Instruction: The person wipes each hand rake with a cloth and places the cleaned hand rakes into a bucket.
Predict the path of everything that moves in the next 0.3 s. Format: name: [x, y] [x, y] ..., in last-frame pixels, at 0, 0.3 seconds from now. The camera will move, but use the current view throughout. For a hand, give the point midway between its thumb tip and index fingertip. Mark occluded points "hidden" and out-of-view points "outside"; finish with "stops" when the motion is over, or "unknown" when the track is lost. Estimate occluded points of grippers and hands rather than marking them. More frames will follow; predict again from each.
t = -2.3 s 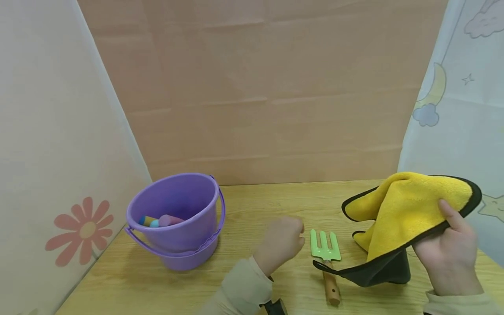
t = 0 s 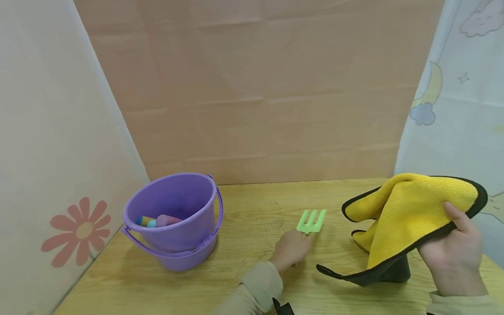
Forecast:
green hand rake with wooden handle: [304, 235] [293, 228]
left hand: [313, 250] [297, 244]
right hand: [452, 197] [439, 196]

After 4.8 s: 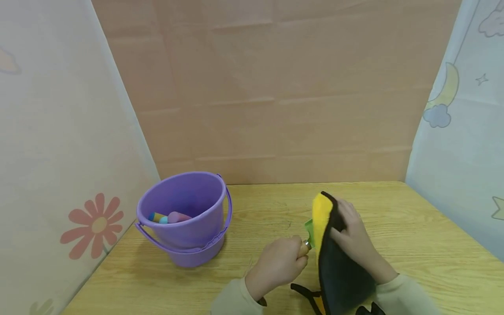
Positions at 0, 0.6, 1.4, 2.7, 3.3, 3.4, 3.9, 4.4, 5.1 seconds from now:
green hand rake with wooden handle: [307, 244] [308, 247] [310, 250] [304, 246] [293, 237] [292, 236] [291, 237] [290, 239] [294, 241]
yellow and dark gray cloth: [337, 254] [329, 253] [333, 250] [340, 246] [341, 244] [337, 244] [322, 259] [321, 263] [325, 262]
left hand: [305, 263] [308, 264] [310, 273] [305, 266] [295, 256] [294, 254] [295, 254] [294, 255] [299, 261]
right hand: [325, 216] [319, 214] [334, 208] [363, 205] [370, 203] [362, 201] [310, 223] [299, 232] [303, 223]

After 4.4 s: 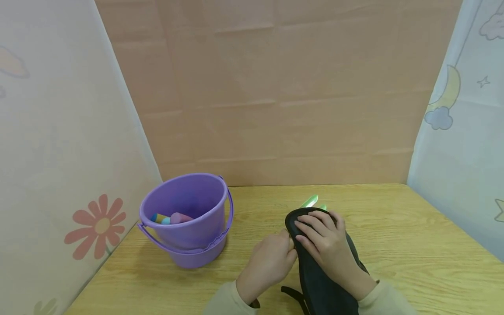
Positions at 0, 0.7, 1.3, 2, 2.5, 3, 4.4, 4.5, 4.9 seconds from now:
green hand rake with wooden handle: [291, 240] [295, 242] [298, 243] [301, 244] [303, 244] [303, 244] [299, 230] stops
yellow and dark gray cloth: [322, 264] [326, 263] [330, 261] [335, 262] [336, 265] [336, 265] [325, 255] [326, 254] [318, 253]
left hand: [296, 256] [300, 262] [301, 265] [305, 265] [306, 266] [305, 267] [302, 250] stops
right hand: [300, 233] [304, 225] [317, 216] [333, 212] [338, 216] [340, 214] [335, 224] [344, 218] [334, 217]

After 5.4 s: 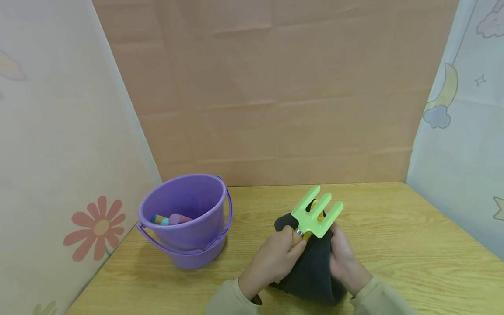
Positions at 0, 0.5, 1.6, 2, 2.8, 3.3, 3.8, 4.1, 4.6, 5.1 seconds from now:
green hand rake with wooden handle: [301, 233] [300, 236] [303, 242] [302, 245] [303, 248] [302, 244] [305, 238] [306, 237] [303, 234] [304, 239]
yellow and dark gray cloth: [313, 257] [312, 257] [319, 255] [323, 252] [334, 245] [333, 246] [321, 257] [319, 261] stops
left hand: [305, 247] [303, 251] [306, 261] [305, 264] [305, 269] [304, 263] [308, 256] [308, 254] [306, 251] [307, 255]
right hand: [324, 218] [322, 218] [345, 209] [353, 204] [372, 199] [367, 200] [342, 213] [332, 215] [325, 219] [336, 217]

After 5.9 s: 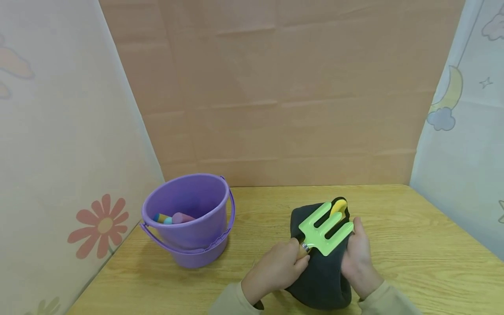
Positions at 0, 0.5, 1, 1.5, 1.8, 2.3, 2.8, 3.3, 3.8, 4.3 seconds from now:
right hand: [351, 212] [350, 211] [356, 206] [362, 205] [358, 207] [337, 217] [330, 220] [335, 217] [350, 215] [358, 214]

